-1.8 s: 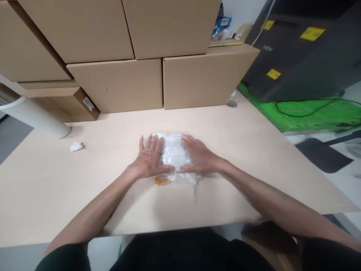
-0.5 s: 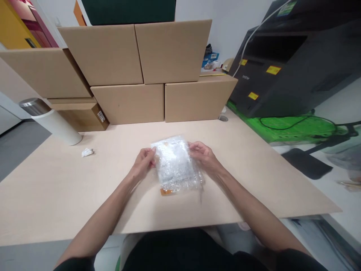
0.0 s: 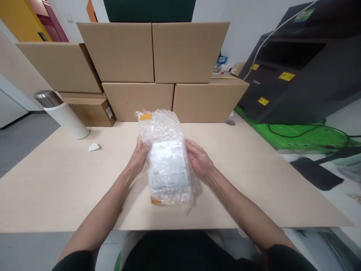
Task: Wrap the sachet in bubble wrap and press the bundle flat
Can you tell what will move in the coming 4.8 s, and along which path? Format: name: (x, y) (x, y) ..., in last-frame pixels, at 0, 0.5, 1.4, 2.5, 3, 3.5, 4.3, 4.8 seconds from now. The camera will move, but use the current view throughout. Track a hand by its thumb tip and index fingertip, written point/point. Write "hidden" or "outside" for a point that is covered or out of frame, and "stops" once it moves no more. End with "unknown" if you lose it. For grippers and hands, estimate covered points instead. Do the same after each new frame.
white and yellow sachet: (168, 166) (167, 174) (155, 162) (167, 161) (169, 162) (140, 162) (136, 161) (163, 155)
clear bubble wrap sheet: (169, 160) (170, 172) (176, 157) (174, 155) (179, 158) (178, 158) (176, 158) (180, 150)
left hand: (153, 142)/(148, 131) (156, 147)/(148, 139) (144, 151)/(142, 135) (108, 173)/(105, 172) (159, 166)/(152, 173) (125, 169)/(120, 176) (122, 166)/(117, 169) (166, 159)/(168, 161)
right hand: (186, 144)/(183, 143) (183, 151)/(177, 150) (195, 147)/(195, 140) (208, 150)/(210, 145) (210, 153)/(212, 147) unknown

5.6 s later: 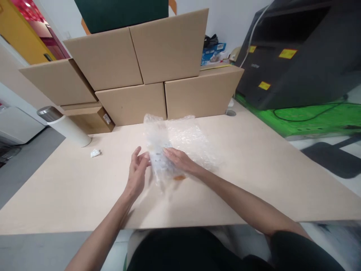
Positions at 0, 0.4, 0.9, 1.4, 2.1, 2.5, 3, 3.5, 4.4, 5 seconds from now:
white and yellow sachet: (160, 157) (189, 142) (192, 146) (192, 168) (177, 154) (178, 155) (177, 154) (178, 157) (178, 155) (177, 154)
clear bubble wrap sheet: (176, 149) (189, 139) (192, 141) (196, 171) (180, 157) stops
left hand: (148, 154)/(142, 147) (199, 157)/(198, 143) (205, 162)/(207, 151) (178, 140)/(182, 135) (167, 147)/(155, 137) (173, 157)/(168, 142) (176, 168)/(169, 144) (171, 174)/(168, 143) (171, 173)/(167, 143) (171, 158)/(166, 140)
right hand: (164, 150)/(162, 156) (197, 144)/(193, 144) (196, 136)/(199, 137) (199, 151)/(196, 147) (184, 142)/(185, 137) (181, 161)/(182, 141) (179, 167)/(177, 141) (187, 172)/(180, 142) (184, 163)/(180, 143) (181, 161)/(180, 144)

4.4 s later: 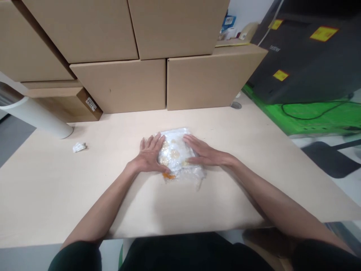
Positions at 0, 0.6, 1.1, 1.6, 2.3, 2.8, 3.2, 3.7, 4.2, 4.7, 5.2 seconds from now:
white and yellow sachet: (177, 151) (176, 150) (176, 150) (177, 149) (177, 147) (167, 153) (156, 159) (156, 160) (158, 162) (157, 161) (135, 174)
clear bubble wrap sheet: (179, 157) (179, 156) (179, 156) (180, 155) (182, 154) (169, 152) (157, 150) (173, 150) (164, 156) (164, 160) (164, 160)
left hand: (170, 172)/(166, 137) (171, 156)/(165, 134) (169, 156)/(162, 132) (175, 165)/(167, 136) (161, 149)/(164, 136) unknown
right hand: (185, 163)/(181, 138) (182, 160)/(180, 139) (184, 160)/(178, 134) (189, 145)/(193, 130) (203, 145)/(204, 140) (205, 142)/(201, 136) (166, 209)/(163, 158) (213, 160)/(214, 152) (221, 164)/(224, 154) (173, 169)/(172, 157) (151, 181)/(150, 169)

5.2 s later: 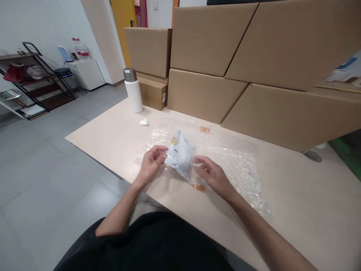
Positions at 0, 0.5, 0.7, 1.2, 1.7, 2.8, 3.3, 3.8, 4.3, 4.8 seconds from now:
white and yellow sachet: (180, 156) (159, 150) (159, 150) (159, 147) (191, 152) (184, 152) (228, 153) (221, 153) (232, 179) (224, 175)
clear bubble wrap sheet: (206, 162) (206, 162) (206, 162) (201, 157) (210, 152) (203, 147) (219, 146) (217, 147) (219, 161) (216, 175)
left hand: (168, 156)/(167, 151) (138, 152)/(141, 151) (138, 153)/(141, 149) (146, 148)/(142, 152) (200, 169)/(198, 165) (183, 155)/(170, 136) (236, 168)/(237, 157) (235, 175)/(233, 165) (234, 155)/(237, 138) (220, 152)/(210, 137)
right hand: (194, 167)/(193, 159) (170, 165)/(165, 158) (160, 163)/(158, 153) (155, 159)/(157, 150) (202, 160)/(194, 158) (194, 155)/(188, 151) (232, 161)/(225, 164) (228, 139)/(232, 143) (245, 155)/(236, 146) (242, 144)/(239, 148)

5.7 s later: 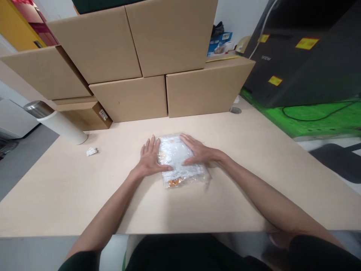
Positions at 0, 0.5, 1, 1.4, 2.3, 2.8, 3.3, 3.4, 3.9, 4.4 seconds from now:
white and yellow sachet: (178, 157) (178, 157) (179, 159) (177, 157) (176, 158) (175, 156) (171, 155) (168, 158) (165, 164) (174, 172)
clear bubble wrap sheet: (181, 161) (181, 162) (180, 162) (180, 161) (179, 162) (178, 161) (173, 158) (167, 155) (162, 157) (174, 164)
left hand: (172, 168)/(160, 139) (169, 166)/(165, 142) (173, 179)/(170, 147) (174, 179)/(170, 147) (170, 178)/(165, 142) (166, 162)/(154, 140) (152, 145)/(150, 148) (146, 141)/(149, 139) (144, 142)/(140, 133) (155, 145)/(151, 138)

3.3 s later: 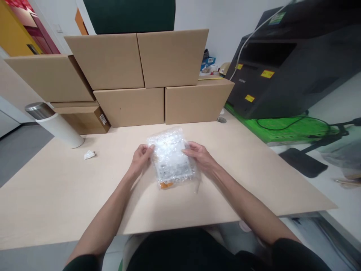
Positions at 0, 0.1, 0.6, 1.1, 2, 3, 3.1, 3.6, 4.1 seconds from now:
white and yellow sachet: (171, 157) (169, 159) (165, 165) (173, 173) (154, 169) (159, 172) (160, 173) (142, 171) (130, 171)
clear bubble wrap sheet: (173, 159) (169, 155) (164, 157) (175, 164) (172, 157) (169, 163) stops
left hand: (154, 146)/(151, 150) (150, 143)/(150, 142) (148, 144)/(142, 136) (157, 146)/(151, 141) (135, 171)/(128, 157) (118, 191)/(117, 188) (140, 182)/(139, 184) (126, 173)/(124, 180) (112, 176)/(110, 182)
right hand: (183, 151)/(182, 147) (180, 152)/(178, 146) (168, 151)/(169, 154) (175, 150)/(180, 155) (188, 145)/(190, 143) (192, 150)/(195, 150) (192, 151)/(195, 150) (193, 152)/(195, 151) (196, 149)/(199, 145)

